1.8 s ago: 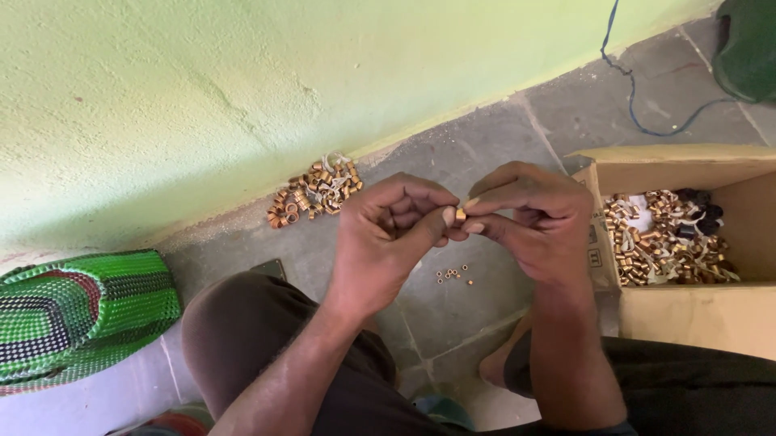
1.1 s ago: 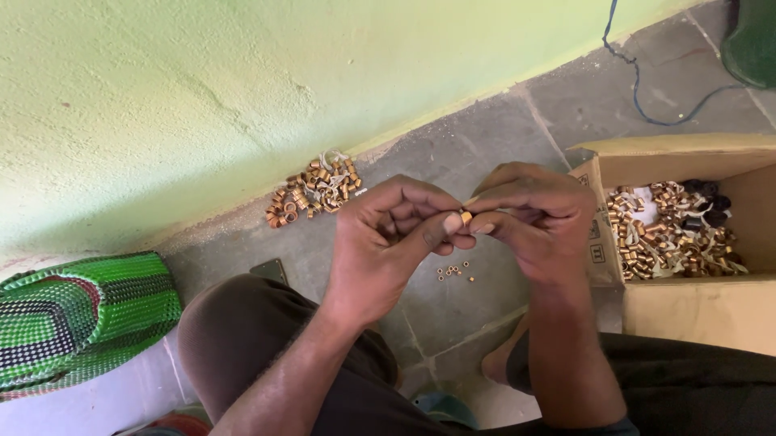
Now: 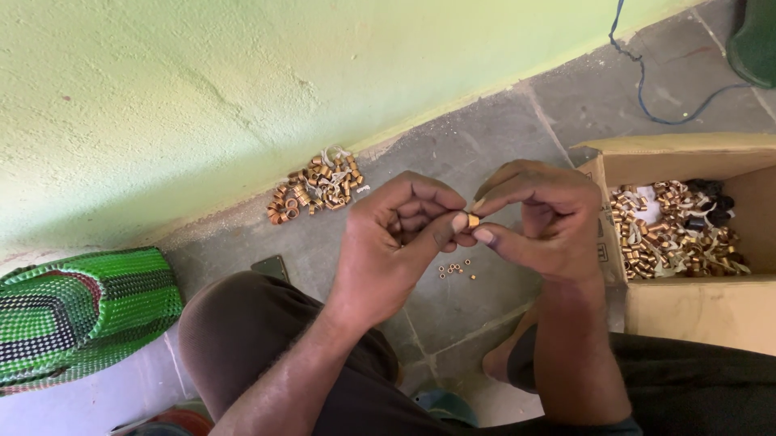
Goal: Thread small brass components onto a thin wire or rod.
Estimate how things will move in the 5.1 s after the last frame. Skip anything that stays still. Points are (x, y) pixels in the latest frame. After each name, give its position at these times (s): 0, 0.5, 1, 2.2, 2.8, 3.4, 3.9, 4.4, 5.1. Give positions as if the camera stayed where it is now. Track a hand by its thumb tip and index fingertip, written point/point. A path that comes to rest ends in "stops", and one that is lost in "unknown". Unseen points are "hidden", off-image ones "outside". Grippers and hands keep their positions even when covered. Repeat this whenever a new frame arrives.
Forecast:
small brass bushing: hidden hidden (456, 199) (450, 199) (447, 201) (447, 205) (447, 203) (438, 203) hidden
left hand: (454, 220)/(456, 205) (440, 213)/(436, 194) (454, 220)/(446, 196) (442, 206)/(439, 193) (434, 210)/(437, 196) (438, 210)/(443, 192) (440, 207)/(443, 197) (427, 204)/(432, 193) (434, 208)/(431, 173)
right hand: (481, 232)/(485, 209) (460, 216)/(462, 211) (477, 245)/(481, 238) (451, 214)/(458, 188) (446, 210)/(458, 186) (441, 208)/(449, 183) (440, 207)/(453, 174) (444, 209)/(453, 169) (464, 193)/(463, 187)

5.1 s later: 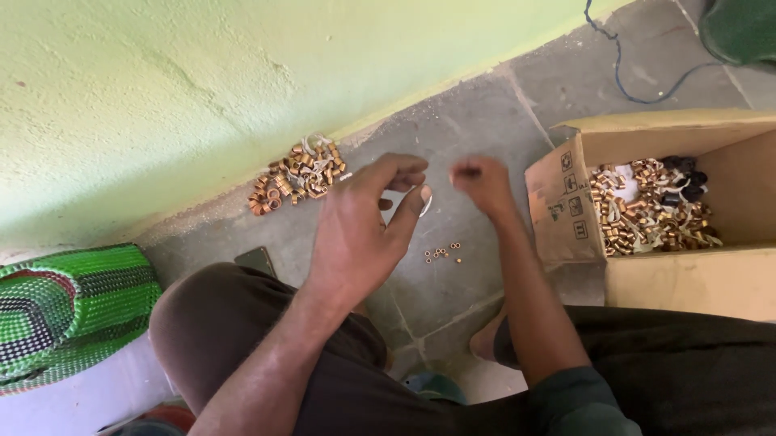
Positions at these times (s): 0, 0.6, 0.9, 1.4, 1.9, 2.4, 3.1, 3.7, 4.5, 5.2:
cluster of small brass bushings: (443, 252) (443, 252) (443, 252) (443, 252) (443, 252) (443, 252) (443, 252) (477, 209) (465, 213) (456, 207)
left hand: (423, 191)/(418, 156) (441, 204)/(431, 180) (437, 203)/(428, 182) (440, 209)/(429, 187) (443, 211)/(433, 188) (444, 206)/(434, 187) (418, 173)/(433, 163) (436, 252)/(437, 228) (444, 222)/(449, 210) (373, 138)/(370, 119)
right hand: (454, 179)/(454, 174) (456, 253)/(464, 246) (458, 247)/(471, 249) (457, 260)/(463, 255) (449, 258)/(452, 255) (477, 230)/(476, 227) (465, 245)/(472, 239) (457, 240)/(458, 221) (456, 234)/(463, 212) (461, 242)/(460, 234)

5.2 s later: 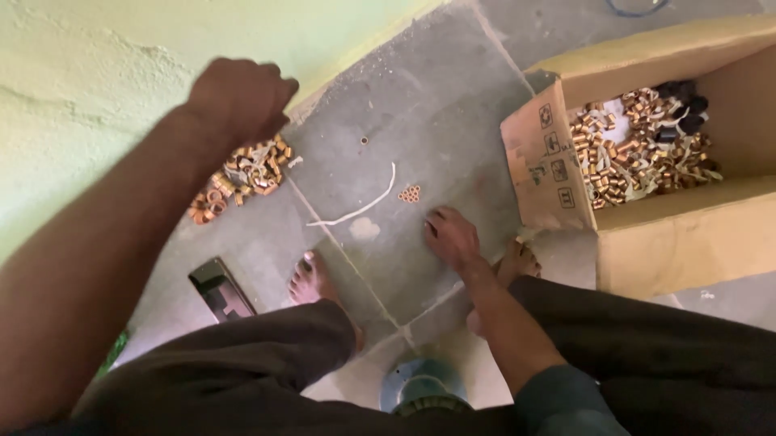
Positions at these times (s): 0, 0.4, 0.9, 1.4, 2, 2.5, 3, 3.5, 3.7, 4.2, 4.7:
left hand: (283, 124)/(277, 97) (308, 117)/(298, 86) (308, 126)/(291, 111) (300, 126)/(283, 104) (301, 128)/(283, 108) (297, 128)/(274, 113) (292, 126)/(270, 112) (295, 128)/(277, 111) (301, 131)/(287, 109) (307, 134)/(294, 113) (328, 152)/(318, 127)
right hand: (428, 223)/(427, 212) (435, 227)/(425, 200) (444, 224)/(436, 203) (443, 225)/(435, 213) (430, 216)/(417, 198) (432, 218)/(426, 216) (433, 216)/(428, 213) (441, 203)/(427, 187) (439, 203)/(424, 188) (438, 210)/(429, 201) (440, 214)/(425, 199)

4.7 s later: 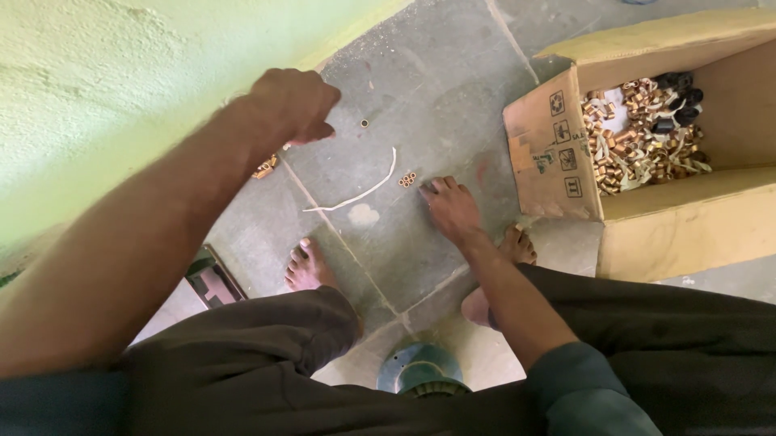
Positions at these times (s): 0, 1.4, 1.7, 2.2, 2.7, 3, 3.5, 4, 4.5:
left hand: (329, 136)/(318, 109) (331, 147)/(316, 126) (328, 146)/(311, 128) (332, 142)/(314, 125) (324, 144)/(304, 130) (327, 144)/(306, 131) (326, 144)/(306, 130) (329, 143)/(310, 126) (324, 143)/(305, 130)
right hand: (438, 204)/(423, 188) (439, 203)/(433, 192) (447, 191)/(438, 179) (446, 202)/(433, 190) (440, 199)/(418, 180) (439, 208)/(430, 199) (437, 206)/(411, 183) (454, 208)/(436, 196) (428, 205)/(403, 182)

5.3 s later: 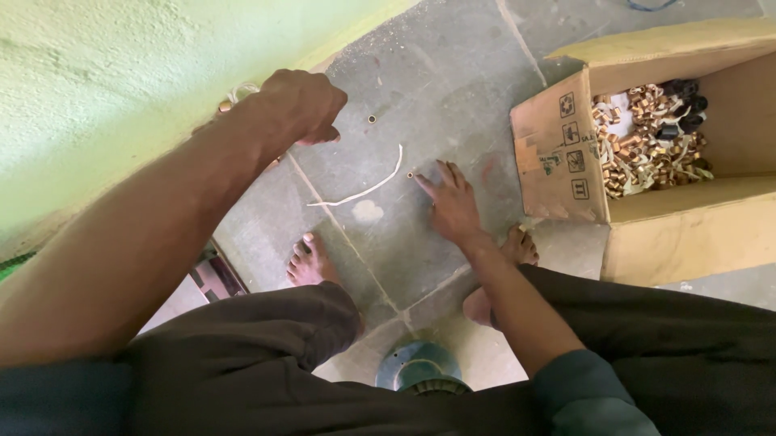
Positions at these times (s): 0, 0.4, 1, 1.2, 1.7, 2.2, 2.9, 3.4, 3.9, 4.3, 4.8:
small brass bushing: hidden hidden hidden hidden hidden hidden hidden hidden hidden (435, 184) (396, 168)
left hand: (332, 139)/(314, 123) (330, 138)/(309, 126) (326, 143)/(305, 128) (321, 143)/(305, 124) (308, 151)/(284, 144) (321, 149)/(306, 130) (361, 135)/(351, 127) (365, 172)/(363, 173) (375, 177)/(377, 180) (386, 186)/(386, 184) (380, 170)/(379, 174)
right hand: (436, 203)/(419, 177) (447, 195)/(432, 169) (434, 192)/(424, 181) (379, 211)/(365, 192) (357, 258)/(342, 222) (363, 258)/(346, 226) (385, 170)/(387, 174) (367, 194)/(367, 193) (444, 184)/(446, 178) (434, 186)/(437, 181) (402, 174)/(398, 162)

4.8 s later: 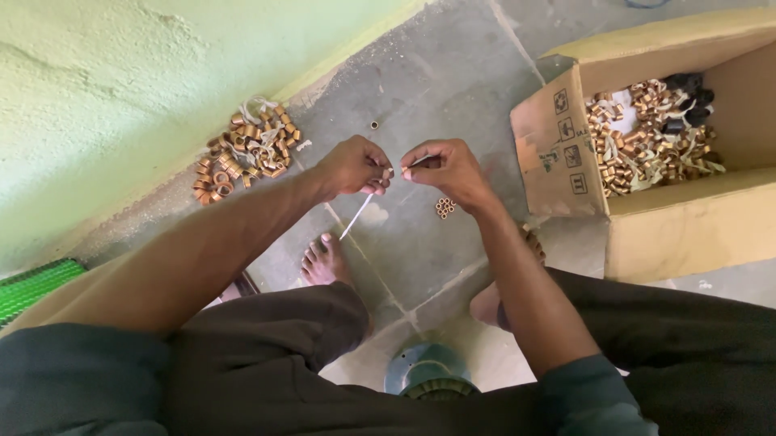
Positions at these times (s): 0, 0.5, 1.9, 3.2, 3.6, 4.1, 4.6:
right hand: (410, 175)/(405, 164) (406, 173)/(405, 164) (394, 178)/(392, 169) (443, 201)/(442, 192) (445, 203)/(442, 199) (452, 208)/(445, 197) (451, 211)/(452, 205)

